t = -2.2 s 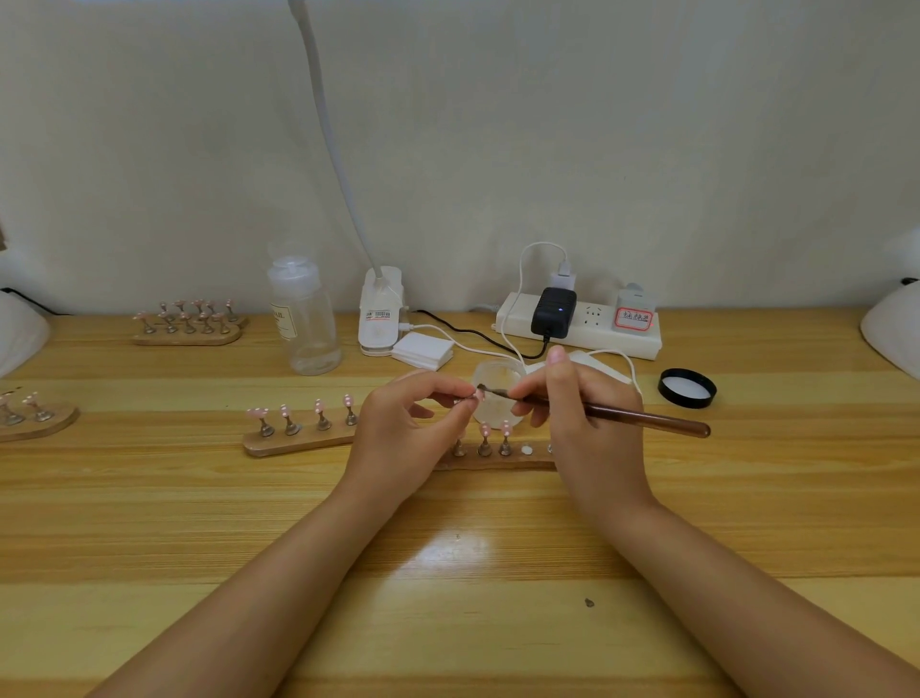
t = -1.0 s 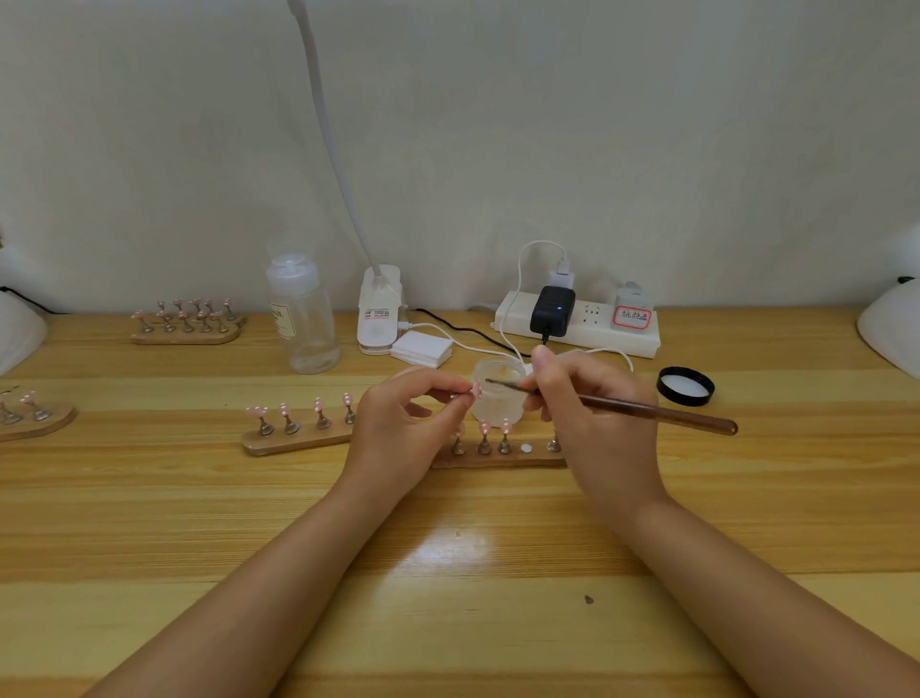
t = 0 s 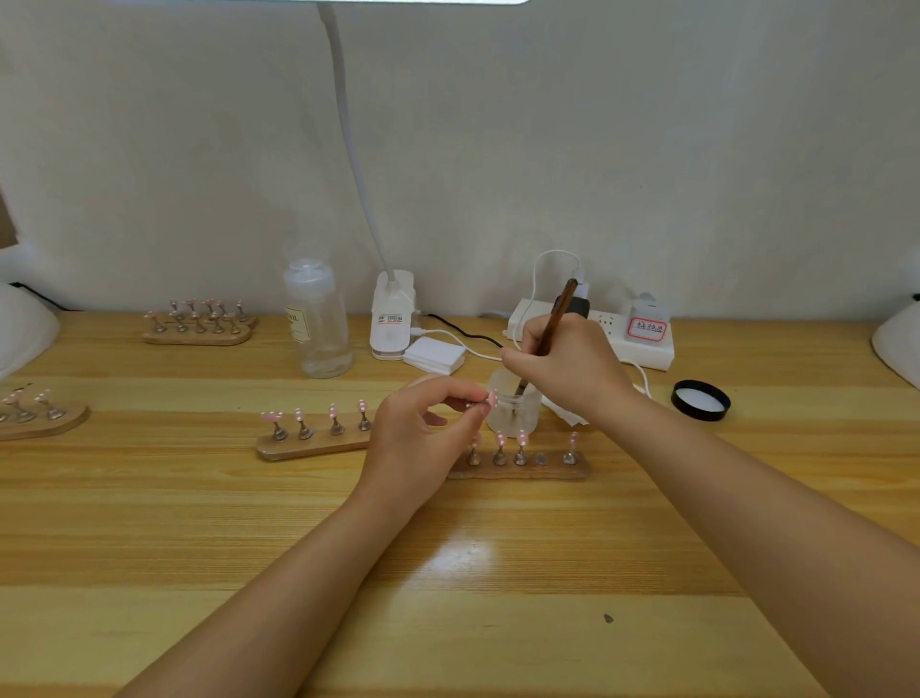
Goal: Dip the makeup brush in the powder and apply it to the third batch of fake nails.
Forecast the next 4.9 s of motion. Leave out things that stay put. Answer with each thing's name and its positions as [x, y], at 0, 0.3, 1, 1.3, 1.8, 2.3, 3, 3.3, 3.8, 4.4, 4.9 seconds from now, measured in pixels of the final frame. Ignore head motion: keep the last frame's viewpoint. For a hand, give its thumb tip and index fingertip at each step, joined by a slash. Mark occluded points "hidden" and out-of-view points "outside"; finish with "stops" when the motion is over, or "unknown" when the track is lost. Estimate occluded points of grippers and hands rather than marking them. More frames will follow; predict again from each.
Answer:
brown-handled makeup brush: [545, 341] [588, 321] [633, 322] [623, 331] [652, 341] [607, 437] [617, 439] [605, 437] [604, 436] [624, 439] [620, 438]
right hand: [505, 346]/[524, 367] [550, 309]/[561, 339] [596, 305]/[603, 333] [589, 313]/[589, 338] [621, 290]/[600, 332] [563, 374]/[518, 394] [578, 379]/[526, 401] [562, 377]/[515, 401] [560, 375]/[514, 394] [585, 374]/[531, 400] [568, 376]/[523, 408]

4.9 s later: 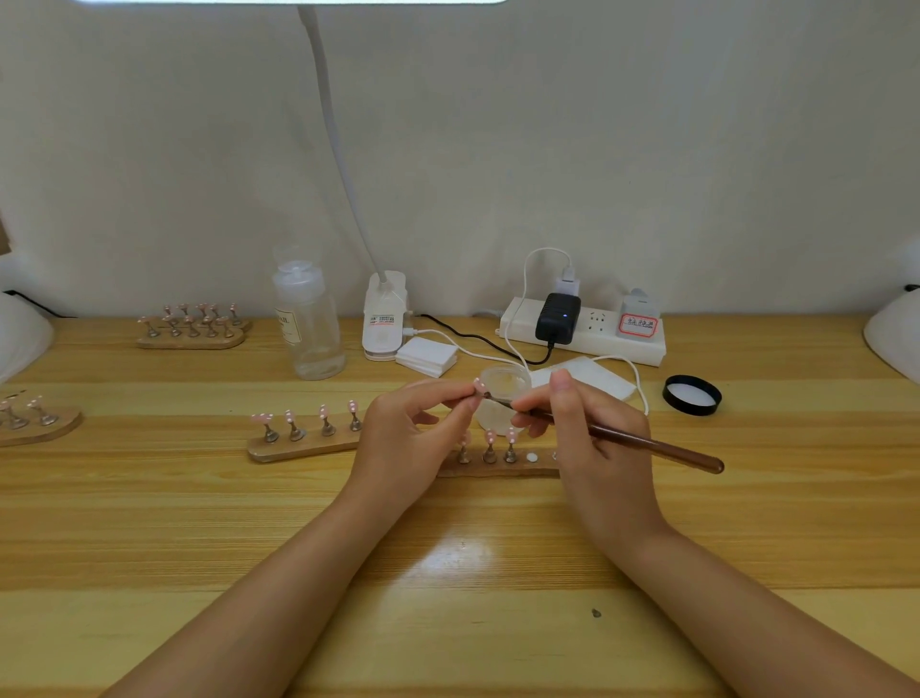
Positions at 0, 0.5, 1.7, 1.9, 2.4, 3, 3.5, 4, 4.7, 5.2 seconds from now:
brown-handled makeup brush: [604, 432] [586, 422] [588, 419] [583, 417] [598, 415] [610, 420] [599, 429] [570, 427] [609, 426] [599, 442]
pink fake nail on metal stand: [476, 390] [476, 393] [475, 391] [475, 393] [478, 392] [478, 392] [477, 392] [492, 403] [541, 407] [535, 444]
left hand: [476, 400]/[492, 377] [475, 398]/[493, 375] [473, 399]/[489, 377] [470, 401]/[487, 378] [475, 400]/[492, 376] [478, 403]/[488, 379] [478, 401]/[495, 378] [489, 416]/[501, 381] [514, 446]/[500, 407] [510, 466]/[504, 412]
right hand: [552, 371]/[508, 404] [542, 364]/[499, 389] [534, 360]/[500, 383] [532, 363]/[498, 383] [547, 351]/[510, 380] [561, 358]/[512, 393] [547, 373]/[500, 408] [481, 416]/[500, 378] [530, 412]/[547, 397] [523, 449]/[536, 421]

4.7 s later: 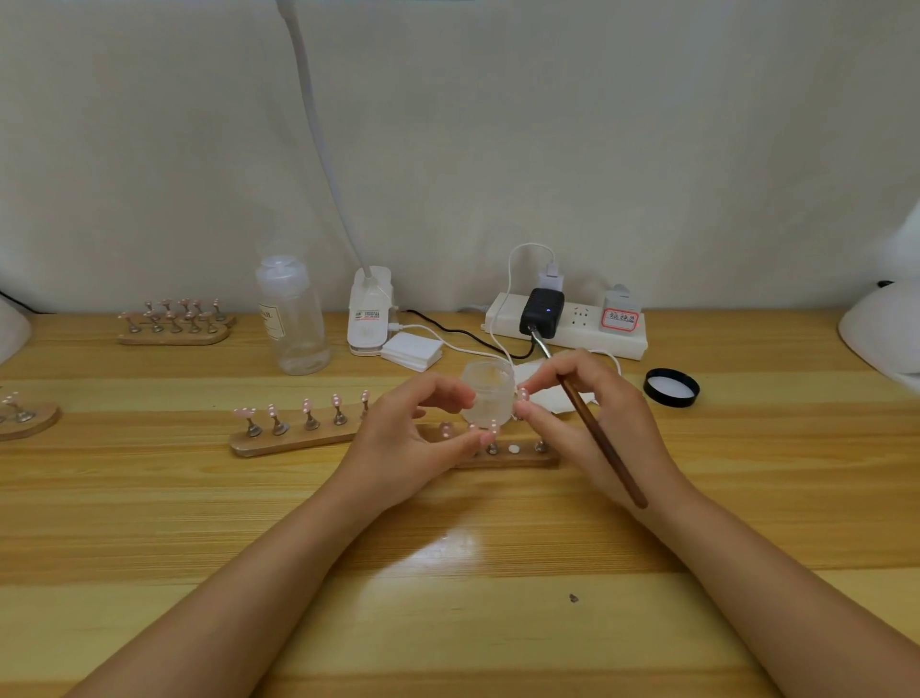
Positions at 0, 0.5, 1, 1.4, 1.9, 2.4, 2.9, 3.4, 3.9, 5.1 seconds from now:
brown-handled makeup brush: [588, 417] [579, 433] [606, 431] [617, 418] [577, 424] [567, 419] [558, 319] [530, 319] [584, 318] [569, 404]
pink fake nail on metal stand: [522, 399] [516, 435] stops
pink fake nail on metal stand: [542, 445] [542, 445] [544, 437] [550, 421] [509, 401] [473, 394] [453, 385] stops
left hand: [496, 437]/[482, 399] [492, 458]/[486, 404] [492, 457]/[486, 408] [491, 458]/[487, 409] [497, 425]/[501, 388] [474, 408]/[482, 384] [463, 396]/[473, 364] [465, 396]/[477, 375] [463, 400]/[474, 371] [457, 395]/[469, 370]
right hand: [512, 404]/[528, 389] [505, 441]/[517, 413] [534, 439]/[549, 418] [546, 417]/[557, 400] [501, 406]/[515, 388] [492, 397]/[502, 361] [499, 295]/[509, 340] [481, 311]/[508, 344] [545, 292]/[550, 329] [507, 340]/[480, 383]

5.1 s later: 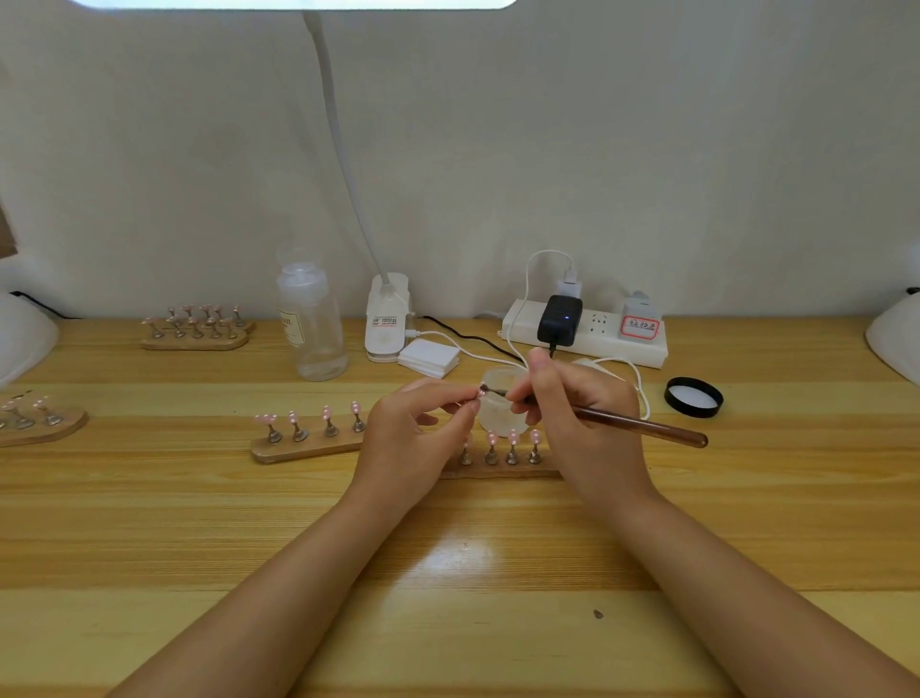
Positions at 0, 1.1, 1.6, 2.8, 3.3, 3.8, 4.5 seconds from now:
right hand: [530, 350]/[502, 393] [530, 354]/[501, 394] [543, 349]/[508, 388] [524, 349]/[497, 379] [535, 350]/[501, 382] [552, 353]/[518, 392] [548, 346]/[516, 390]

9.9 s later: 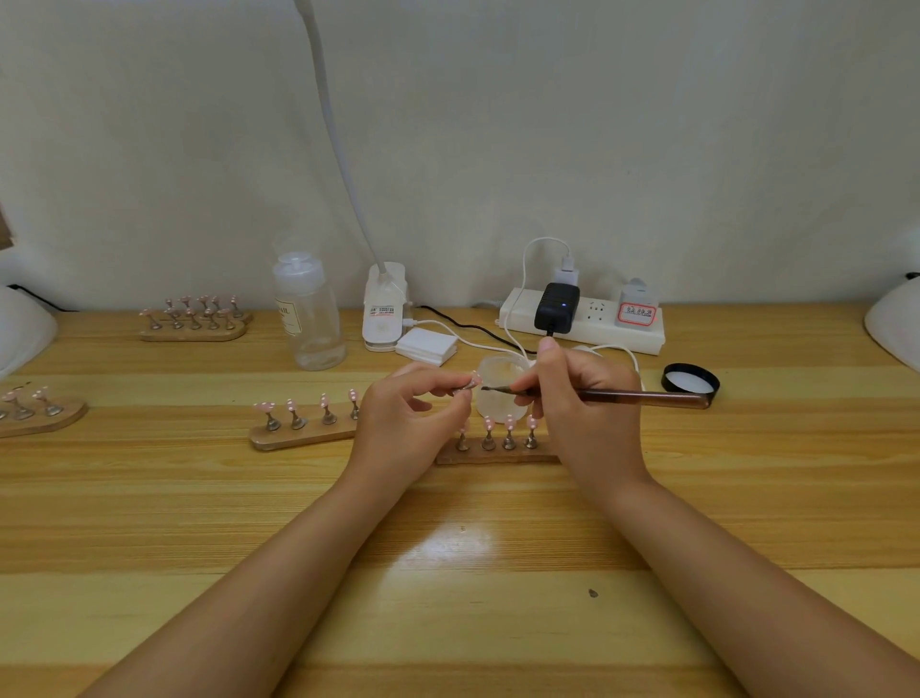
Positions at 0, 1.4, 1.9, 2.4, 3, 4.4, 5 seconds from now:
brown-handled makeup brush: [595, 394] [603, 392] [588, 395] [609, 397] [554, 406] [634, 439] [622, 449]
pink fake nail on metal stand: [467, 384] [473, 380] [470, 379] [476, 378] [485, 384] [558, 431] [559, 430]
left hand: [470, 390]/[484, 372] [476, 389]/[485, 371] [474, 388]/[483, 370] [480, 389]/[486, 370] [489, 395]/[494, 366] [510, 446]/[511, 384] [512, 452]/[513, 386]
right hand: [541, 336]/[506, 381] [549, 332]/[514, 376] [532, 336]/[497, 376] [554, 316]/[515, 355] [476, 389]/[487, 362] [558, 424]/[567, 398] [606, 418]/[578, 401]

